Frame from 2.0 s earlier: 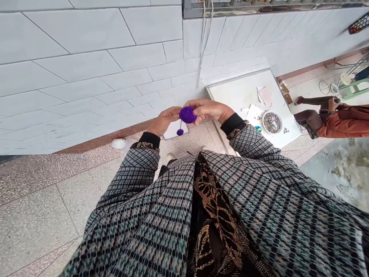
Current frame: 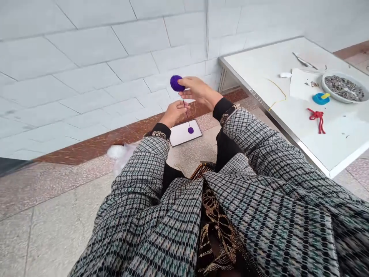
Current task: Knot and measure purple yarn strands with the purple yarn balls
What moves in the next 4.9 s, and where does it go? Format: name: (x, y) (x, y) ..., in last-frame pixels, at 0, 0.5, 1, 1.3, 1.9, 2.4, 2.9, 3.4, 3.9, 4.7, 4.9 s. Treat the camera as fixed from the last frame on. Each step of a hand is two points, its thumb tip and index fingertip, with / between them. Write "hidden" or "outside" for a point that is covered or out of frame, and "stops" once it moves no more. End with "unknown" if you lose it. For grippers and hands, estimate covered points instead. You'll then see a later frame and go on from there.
larger purple yarn ball: (178, 83) (179, 91) (189, 89) (190, 122) (187, 95) (197, 121) (189, 109) (188, 109) (186, 115) (187, 115) (186, 119)
smaller purple yarn ball: (191, 130) (185, 138) (186, 131) (180, 127) (184, 124) (181, 121) (177, 117) (177, 115) (175, 115) (176, 118) (175, 118)
left hand: (189, 109)/(186, 105) (184, 114)/(180, 114) (188, 117)/(188, 119) (182, 118)/(182, 121) (189, 127)/(188, 127) (184, 124)/(183, 119) (179, 118)/(179, 111) (176, 112)/(177, 112) (179, 117)/(174, 113) (177, 119)/(177, 115) (176, 118)/(175, 116)
right hand: (175, 80)/(179, 83) (178, 88)/(180, 89) (184, 89)/(189, 89) (191, 122)/(188, 119) (184, 95)/(185, 94) (198, 123)/(194, 121) (184, 104)/(185, 107) (182, 111)/(182, 111) (182, 116)/(181, 117) (183, 118)/(182, 117) (179, 116)/(179, 116)

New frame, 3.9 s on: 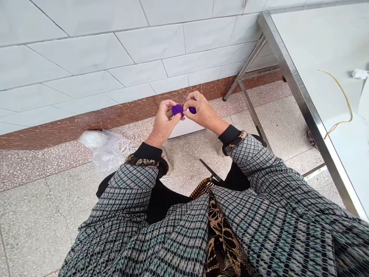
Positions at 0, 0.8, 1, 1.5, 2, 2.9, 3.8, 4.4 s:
larger purple yarn ball: (192, 109) (193, 110) (191, 117) (193, 121) (192, 121) (196, 114) (199, 123) (203, 112)
smaller purple yarn ball: (177, 110) (178, 114) (176, 113) (180, 116) (180, 114) (185, 107) (156, 106) (137, 111)
left hand: (183, 115)/(175, 106) (179, 114)/(179, 109) (178, 114)/(177, 109) (180, 119)/(178, 109) (176, 115)/(178, 111) (177, 123)/(176, 122) (151, 103)/(156, 100) (126, 97)/(139, 107)
right hand: (186, 111)/(184, 112) (187, 113)/(187, 113) (183, 110)/(182, 112) (178, 110)/(179, 117) (177, 110)/(176, 111) (185, 102)/(184, 107) (181, 118)/(187, 121) (192, 104)/(194, 108)

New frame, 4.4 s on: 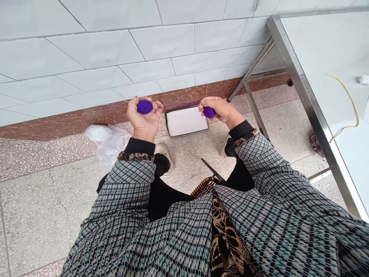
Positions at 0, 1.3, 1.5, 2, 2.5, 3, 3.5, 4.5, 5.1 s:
larger purple yarn ball: (209, 112) (231, 90) (233, 90) (242, 89) (255, 88) (202, 117) (193, 131) (220, 100) (216, 114)
smaller purple yarn ball: (144, 107) (149, 114) (138, 116) (85, 120) (100, 107) (169, 113) (169, 111) (134, 110) (100, 107)
left hand: (135, 93)/(147, 104) (150, 107)/(149, 107) (133, 109)/(132, 108) (62, 111)/(72, 111) (82, 98)/(92, 97) (161, 97)/(172, 107) (163, 99)/(168, 104) (127, 103)/(128, 105) (88, 102)/(87, 96)
right hand: (198, 103)/(201, 106) (227, 74)/(230, 82) (229, 71)/(231, 83) (235, 76)/(242, 84) (249, 77)/(252, 79) (190, 112)/(188, 112) (178, 123)/(178, 125) (211, 83)/(218, 91) (209, 109)/(203, 104)

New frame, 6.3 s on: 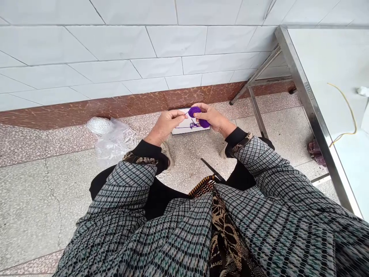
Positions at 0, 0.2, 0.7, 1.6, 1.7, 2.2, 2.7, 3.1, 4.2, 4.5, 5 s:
larger purple yarn ball: (204, 122) (206, 122) (209, 117) (213, 113) (210, 118) (201, 124) (200, 124) (199, 122) (205, 119) (204, 122) (197, 125)
smaller purple yarn ball: (194, 112) (195, 112) (201, 107) (205, 100) (202, 104) (193, 112) (194, 110) (193, 110) (199, 106) (194, 112) (190, 114)
left hand: (186, 117)/(185, 118) (182, 115)/(182, 116) (182, 115)/(181, 117) (187, 128)/(185, 130) (190, 129)/(189, 130) (187, 126)/(190, 117) (192, 120)/(192, 107) (192, 118)/(191, 108) (188, 119)/(186, 120) (179, 115)/(178, 114) (185, 117)/(185, 115)
right hand: (189, 114)/(193, 108) (189, 112)/(193, 112) (196, 99)/(198, 104) (201, 92)/(202, 95) (197, 97)/(197, 100) (190, 108)/(189, 108) (190, 109)/(190, 106) (191, 111)/(189, 105) (195, 105)/(195, 103) (191, 111)/(191, 111) (185, 113)/(186, 112)

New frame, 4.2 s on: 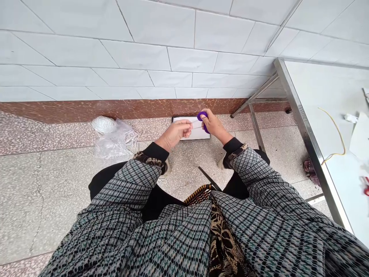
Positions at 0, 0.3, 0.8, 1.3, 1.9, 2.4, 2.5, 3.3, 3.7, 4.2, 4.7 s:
larger purple yarn ball: (207, 129) (206, 131) (199, 134) (199, 135) (199, 136) (200, 135) (200, 135) (204, 131) hidden hidden hidden
smaller purple yarn ball: (202, 116) (197, 121) (193, 123) (193, 126) (192, 126) (195, 125) (194, 126) (199, 120) (192, 125) stops
left hand: (192, 127)/(190, 128) (185, 122)/(183, 122) (189, 125)/(189, 123) (179, 113)/(179, 118) (193, 131)/(194, 127) (190, 127)/(189, 133) (188, 125)/(187, 130) (185, 121)/(182, 131) (189, 132)/(183, 131) (184, 127)/(183, 126) (190, 128)/(188, 129)
right hand: (199, 115)/(199, 113) (195, 119)/(195, 120) (189, 121)/(190, 120) (189, 125)/(188, 124) (189, 125)/(188, 125) (193, 126)/(191, 125) (194, 126)/(191, 125) (197, 121)/(195, 118) (189, 130)/(190, 124) (191, 130)/(191, 124) (192, 126)/(193, 120)

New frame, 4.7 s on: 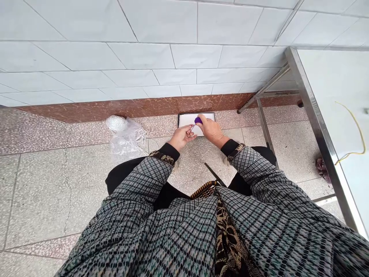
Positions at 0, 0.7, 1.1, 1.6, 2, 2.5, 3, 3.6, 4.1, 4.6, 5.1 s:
larger purple yarn ball: hidden (206, 135) (206, 139) (207, 136) (206, 134) (209, 134) (208, 135) (209, 135) (208, 135) (218, 133) (220, 135)
smaller purple yarn ball: (198, 121) (198, 126) (196, 132) (197, 127) (199, 124) (200, 125) (196, 126) (197, 125) (196, 127) (206, 126) (201, 119)
left hand: (195, 126)/(193, 127) (197, 126)/(195, 123) (196, 127)/(197, 127) (195, 125)/(195, 122) (195, 130)/(195, 126) (197, 130)/(193, 126) (195, 123)/(190, 122) (199, 123)/(194, 124) (195, 127)/(195, 124) (211, 117)/(209, 120) (206, 115)/(203, 116)
right hand: (197, 124)/(198, 117) (195, 124)/(194, 126) (191, 130)/(191, 133) (194, 124)/(193, 126) (196, 120)/(196, 122) (197, 122)/(197, 124) (193, 123)/(193, 125) (194, 122)/(193, 124) (193, 124)/(191, 124) (204, 120)/(199, 116) (207, 126)/(208, 129)

